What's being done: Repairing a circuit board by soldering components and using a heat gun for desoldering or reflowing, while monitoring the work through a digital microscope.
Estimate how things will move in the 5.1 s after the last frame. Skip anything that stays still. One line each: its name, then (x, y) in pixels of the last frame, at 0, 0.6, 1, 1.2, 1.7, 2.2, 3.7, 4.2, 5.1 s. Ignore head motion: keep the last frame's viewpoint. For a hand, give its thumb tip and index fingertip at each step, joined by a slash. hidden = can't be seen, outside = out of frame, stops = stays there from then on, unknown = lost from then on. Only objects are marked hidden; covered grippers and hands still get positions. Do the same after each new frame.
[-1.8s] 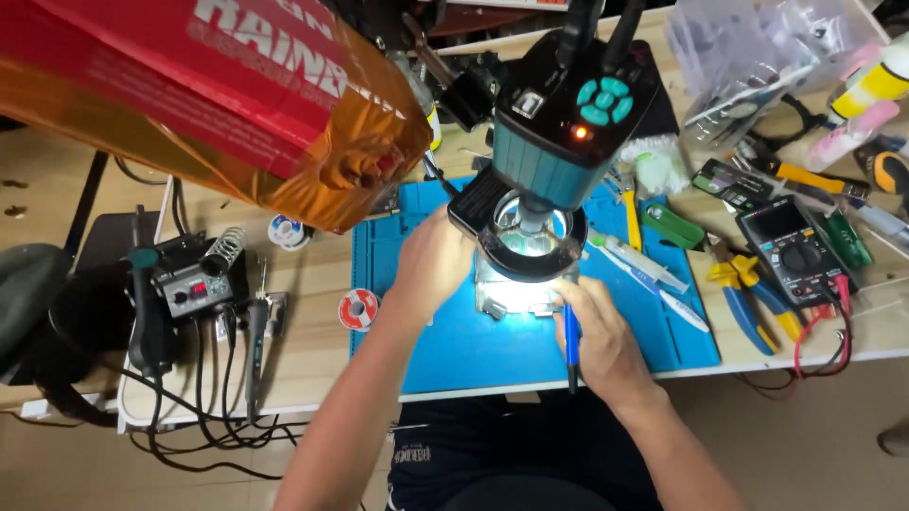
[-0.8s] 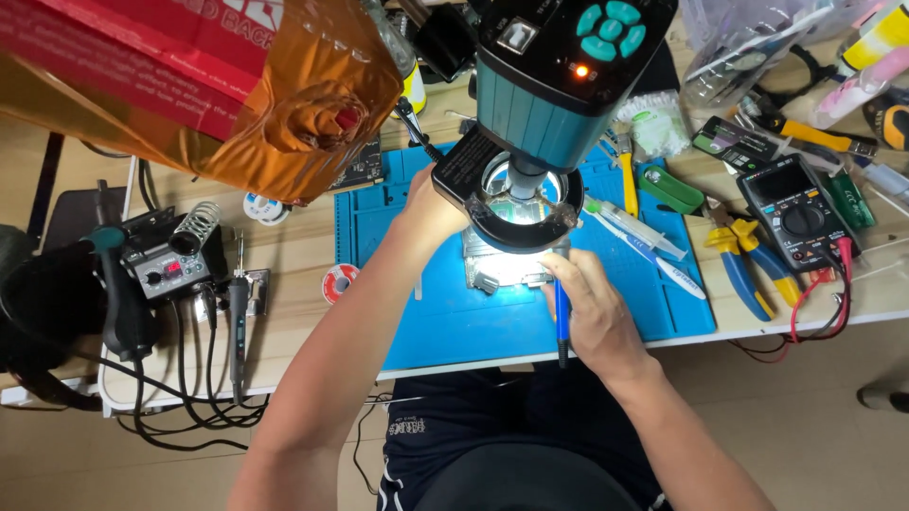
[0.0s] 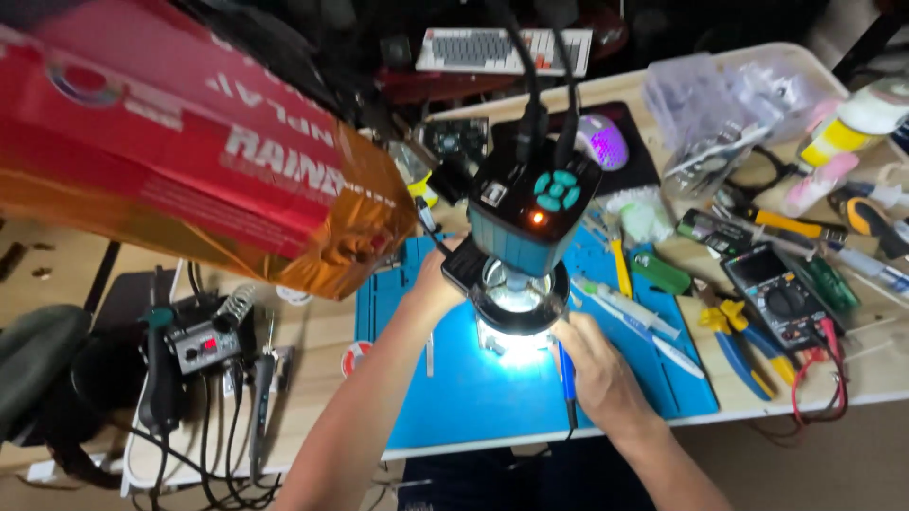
blue soldering iron: (565, 366) (568, 361) (566, 362) (564, 359) (563, 352) (561, 347) (564, 347) (563, 348) (557, 366)
circuit board with metal ports: (511, 335) (515, 334) (513, 334) (513, 333) (509, 330) (507, 328) (496, 321) stops
left hand: (480, 256)/(480, 260) (476, 252)/(475, 256) (479, 250)/(478, 256) (480, 250)/(478, 256) (479, 252)/(476, 260) (463, 262)/(465, 267) (459, 266)/(450, 274) (457, 265)/(452, 272) (519, 411)/(521, 395)
right hand: (553, 345)/(549, 330) (551, 346)/(550, 327) (551, 344)/(547, 327) (550, 339)/(550, 337) (554, 334)/(552, 337) (569, 322)/(553, 329) (572, 321)/(549, 322) (571, 321)/(546, 319) (560, 364)/(553, 334)

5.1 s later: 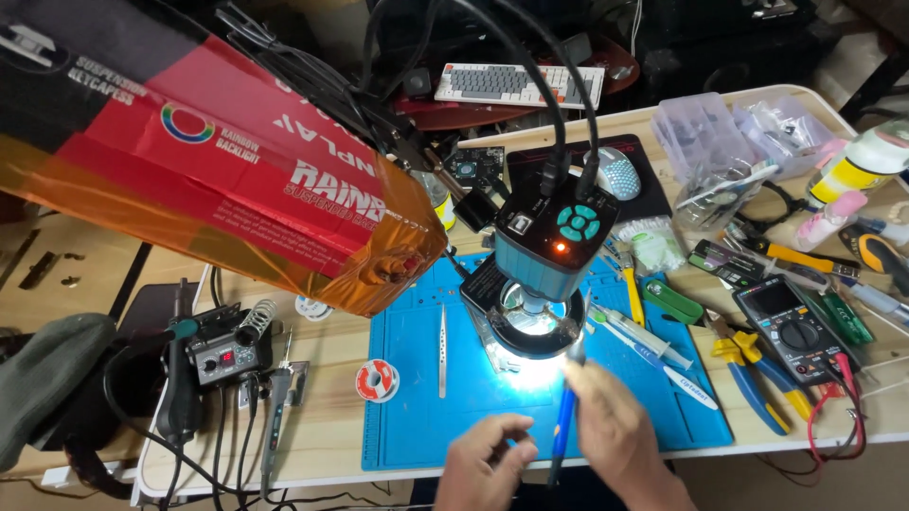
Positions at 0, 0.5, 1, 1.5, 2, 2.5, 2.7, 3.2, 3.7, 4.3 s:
blue soldering iron: (570, 395) (535, 420) (499, 417) (478, 390) (480, 391) (481, 391) (485, 391) stops
left hand: (531, 439)/(533, 423) (547, 474)/(540, 466) (512, 454)/(506, 455) (491, 425)/(482, 429) (493, 428)/(483, 431) (493, 430)/(484, 431) (495, 430)/(485, 431) stops
right hand: (573, 393)/(566, 362) (528, 441)/(522, 404) (553, 432)/(560, 402) (552, 423)/(555, 396) (552, 423)/(547, 403) (551, 426)/(545, 408) (550, 427)/(544, 412) stops

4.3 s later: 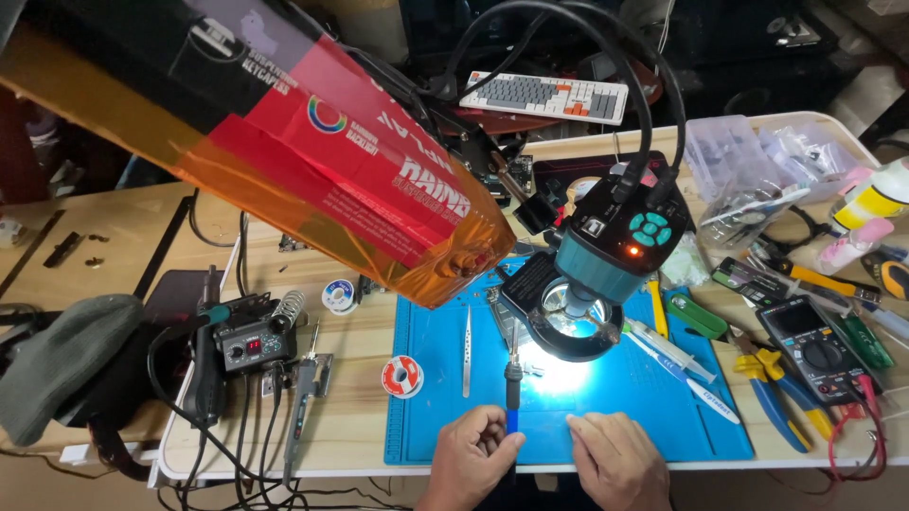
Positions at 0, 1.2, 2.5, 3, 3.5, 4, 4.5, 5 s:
flux syringe: (669, 351) (669, 351) (672, 355) (632, 366) (620, 381) (615, 384) (604, 379) (606, 377)
right hand: (573, 431)/(570, 422) (632, 411)/(629, 400) (667, 401)/(695, 382) (649, 395)/(645, 387) (641, 409)/(619, 374) (643, 399)/(616, 376) (638, 390)/(601, 374) (642, 384)/(606, 373)

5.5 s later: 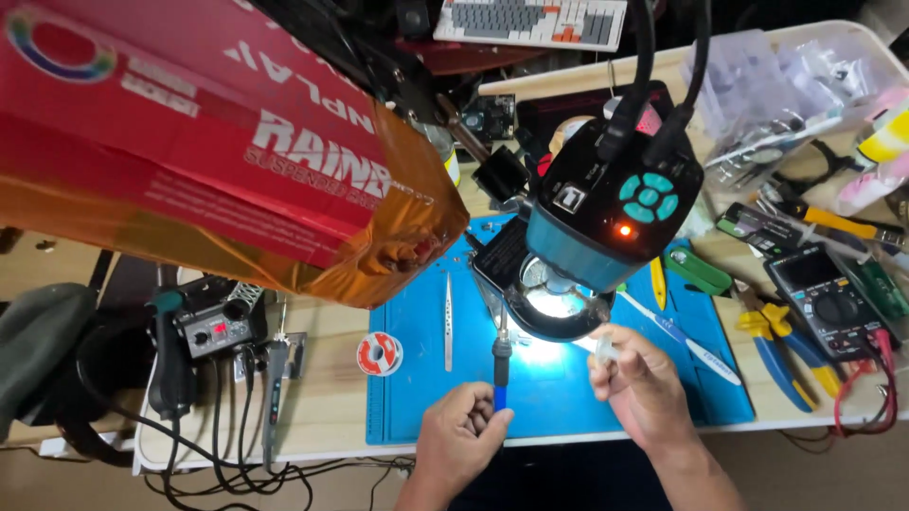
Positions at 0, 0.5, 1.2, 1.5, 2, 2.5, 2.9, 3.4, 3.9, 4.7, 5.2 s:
flux syringe: (592, 345) (588, 343) (587, 343) (586, 343) (587, 341) (594, 337) (592, 338) (589, 338) (587, 339) (587, 341) (620, 326)
right hand: (630, 352)/(591, 338) (627, 351)/(587, 336) (626, 353)/(586, 335) (626, 353)/(586, 334) (627, 350)/(587, 332) (634, 349)/(595, 329) (634, 349)/(594, 330) (628, 348)/(587, 331) (625, 350)/(586, 332) (626, 353)/(587, 333) (623, 360)/(614, 323)

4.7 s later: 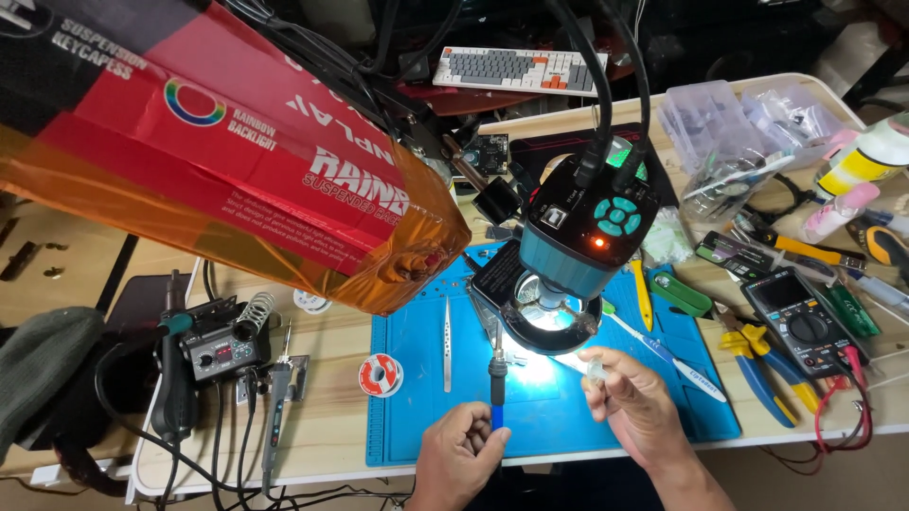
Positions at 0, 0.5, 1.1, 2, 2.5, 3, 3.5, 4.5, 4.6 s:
blue soldering iron: (497, 390) (498, 391) (537, 419) (608, 451) (619, 438) (609, 457) (635, 378) (628, 370) (625, 371)
flux syringe: (579, 365) (610, 350) (657, 289) hidden hidden hidden hidden hidden hidden
red and white desoldering wick spool: (379, 375) (379, 375) (379, 375) (379, 375) (416, 371) (454, 368) (494, 364) (498, 355) (499, 357)
left hand: (506, 430)/(497, 424) (508, 430)/(497, 424) (547, 467)/(542, 458) (446, 398)/(431, 369) (413, 376)/(407, 386) (559, 453)/(555, 464) (506, 349)/(509, 355) (496, 342)/(496, 352) (496, 346)/(497, 356)
right hand: (616, 375)/(579, 358) (614, 382)/(605, 347) (637, 354)/(652, 316) (587, 458)/(596, 435) (596, 445)/(601, 417) (577, 461)/(582, 443) (616, 380)/(621, 354) (602, 363)/(601, 353) (602, 363)/(600, 352)

